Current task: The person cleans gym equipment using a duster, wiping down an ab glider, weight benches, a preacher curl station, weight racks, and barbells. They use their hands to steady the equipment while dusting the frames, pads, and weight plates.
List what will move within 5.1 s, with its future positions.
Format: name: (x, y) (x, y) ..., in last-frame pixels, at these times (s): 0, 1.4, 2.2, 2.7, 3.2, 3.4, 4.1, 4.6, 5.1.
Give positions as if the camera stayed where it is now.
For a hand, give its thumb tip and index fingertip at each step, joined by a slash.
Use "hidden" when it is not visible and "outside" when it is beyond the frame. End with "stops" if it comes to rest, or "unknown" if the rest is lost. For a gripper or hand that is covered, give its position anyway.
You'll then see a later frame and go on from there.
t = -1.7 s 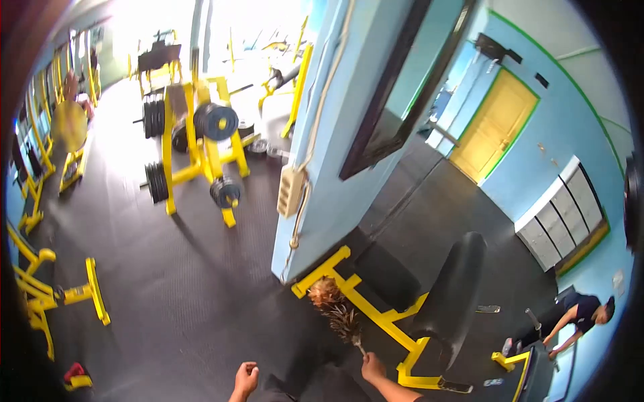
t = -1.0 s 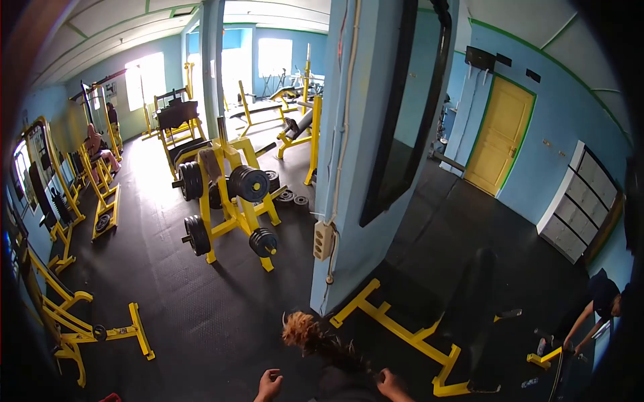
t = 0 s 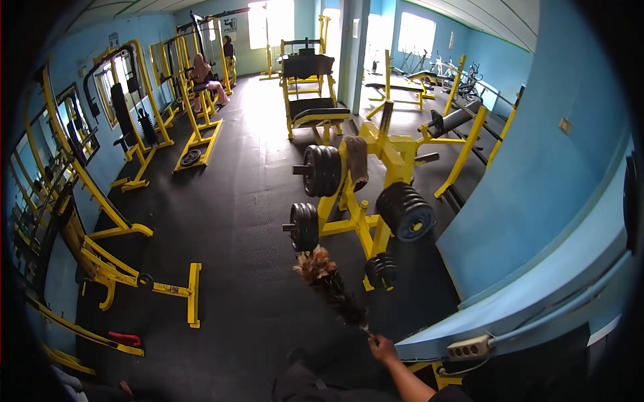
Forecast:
brown feather duster: (336, 291) (441, 220) (421, 239) (398, 186) (404, 145) (385, 132) (357, 131) (332, 143) (326, 169)
left hand: (256, 399)/(255, 398) (397, 209)/(403, 192) (386, 194)/(392, 186) (360, 155)/(365, 144) (344, 150)/(344, 136) (345, 148)/(343, 135) (342, 142)/(339, 132) (326, 131)/(324, 127) (305, 143)/(307, 142)
right hand: (366, 340)/(370, 341) (456, 253)/(456, 258) (376, 261)/(366, 262) (364, 216)/(359, 223) (399, 178)/(399, 187) (386, 161)/(387, 167) (373, 151)/(377, 153) (348, 161)/(352, 163) (333, 201)/(336, 202)

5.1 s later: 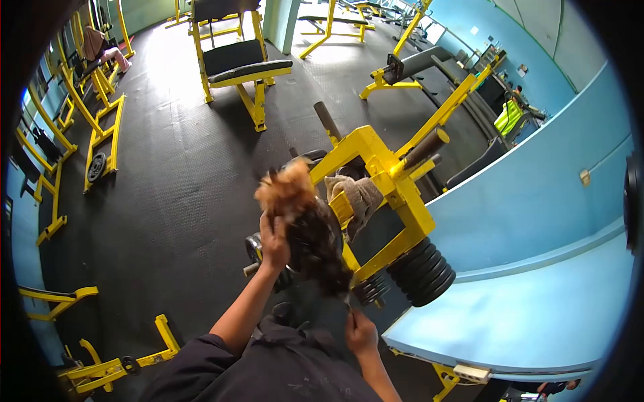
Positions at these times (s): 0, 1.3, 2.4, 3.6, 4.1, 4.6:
brown feather duster: (315, 241) (290, 296) (259, 281) (269, 278) (246, 294) (255, 234)
left hand: (275, 218)/(273, 204) (239, 309)/(240, 300) (187, 292)/(190, 288) (193, 279)/(196, 275) (204, 288)/(207, 285) (179, 265)/(181, 263)
right hand: (352, 316)/(352, 310) (310, 344)/(314, 344) (284, 326)/(280, 310) (252, 328)/(260, 320) (236, 317)/(242, 312) (233, 273)/(242, 266)

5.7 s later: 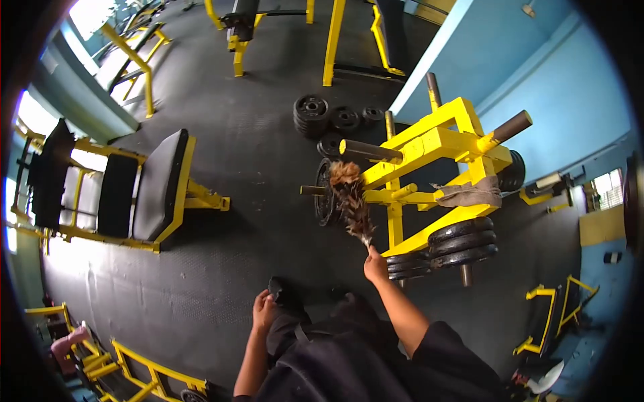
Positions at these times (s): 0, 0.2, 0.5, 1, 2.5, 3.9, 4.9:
brown feather duster: (354, 206) (359, 240) (385, 245) (363, 215) (391, 194) (320, 178) (320, 172)
left hand: (270, 298)/(268, 292) (253, 267)/(252, 261) (292, 220)/(291, 208) (380, 163)/(373, 148) (378, 163)/(371, 146) (316, 127)/(333, 130) (279, 178)/(281, 183)
right hand: (370, 257)/(371, 248) (369, 288)/(370, 281) (368, 285)/(372, 282) (359, 250)/(361, 245) (376, 219)/(378, 216) (331, 225)/(333, 231) (327, 204)/(332, 197)

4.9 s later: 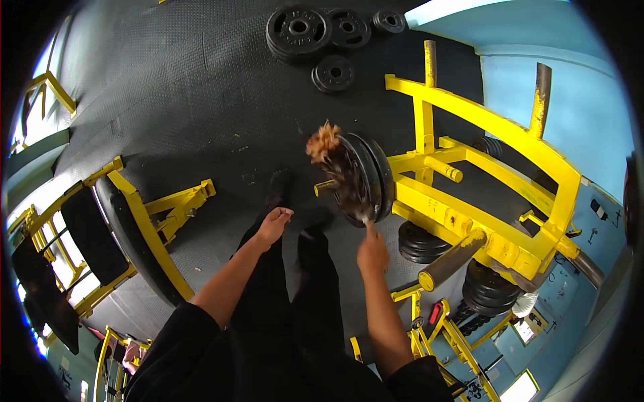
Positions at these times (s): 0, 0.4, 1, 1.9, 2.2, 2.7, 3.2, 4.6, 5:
brown feather duster: (345, 177) (345, 240) (344, 212) (405, 124) (447, 132) (432, 109) (518, 128) (503, 111) (401, 82)
left hand: (289, 212)/(293, 216) (292, 215)/(294, 218) (280, 227)/(277, 220) (241, 8)/(245, 12) outside outside (520, 41)/(514, 50) (541, 64)/(540, 60) (446, 0)/(435, 0)
right hand: (367, 246)/(370, 228) (360, 291)/(364, 276) (353, 284)/(353, 270) (357, 159)/(348, 155) (402, 149)/(395, 144) (402, 119)/(391, 112) (482, 145)/(479, 150) (467, 142)/(467, 143) (386, 162)/(381, 160)

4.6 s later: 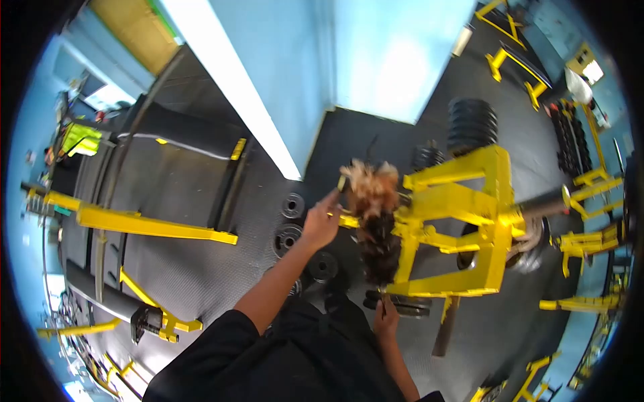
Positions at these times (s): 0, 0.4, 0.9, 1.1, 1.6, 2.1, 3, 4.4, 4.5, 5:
brown feather duster: (377, 231) (341, 282) (291, 281) (232, 276) (110, 288) (167, 254) (150, 263) (218, 260) (204, 261) (146, 253)
left hand: (337, 208)/(334, 193) (287, 266)/(286, 264) (213, 339)/(215, 338) (202, 356)/(204, 356) (123, 324)/(118, 323) (103, 278)/(100, 264) (105, 272)/(102, 249) (74, 208)/(77, 200) (75, 209)/(78, 200) (86, 215)/(86, 212)
right hand: (381, 303)/(385, 294) (380, 322)/(380, 320) (315, 310)/(320, 309) (263, 305)/(270, 306) (137, 304)/(142, 301) (183, 295)/(190, 298) (147, 300)/(152, 301) (201, 272)/(201, 273) (188, 269)/(186, 270) (154, 294)/(156, 297)

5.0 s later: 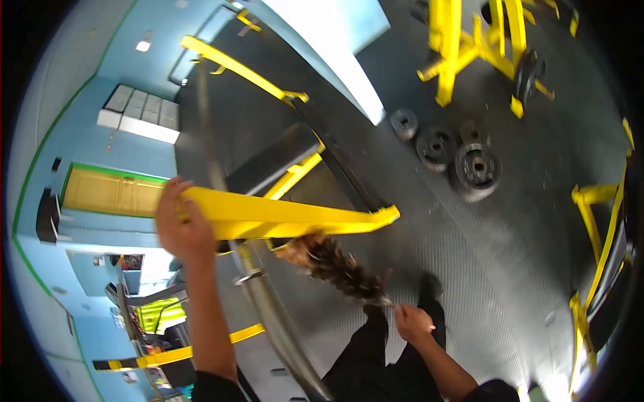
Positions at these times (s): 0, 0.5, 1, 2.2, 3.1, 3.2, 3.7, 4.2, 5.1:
brown feather duster: (337, 268) (299, 188) (207, 252) (349, 243) (256, 229) (259, 219) (184, 164) (217, 148) (250, 207)
left hand: (185, 201)/(184, 185) (139, 219)/(147, 188) (160, 240)/(173, 215) (258, 270)/(260, 261) (222, 237)/(226, 226) (218, 234)/(222, 223) (205, 204)/(210, 193) (192, 146)/(211, 145) (205, 97)/(216, 95)
right hand: (398, 309)/(401, 313) (381, 333)/(386, 332) (262, 369)/(273, 362) (355, 282)/(362, 287) (243, 269)/(243, 265) (244, 259)/(244, 254) (187, 237)/(190, 225) (203, 221)/(207, 212) (213, 241)/(222, 247)

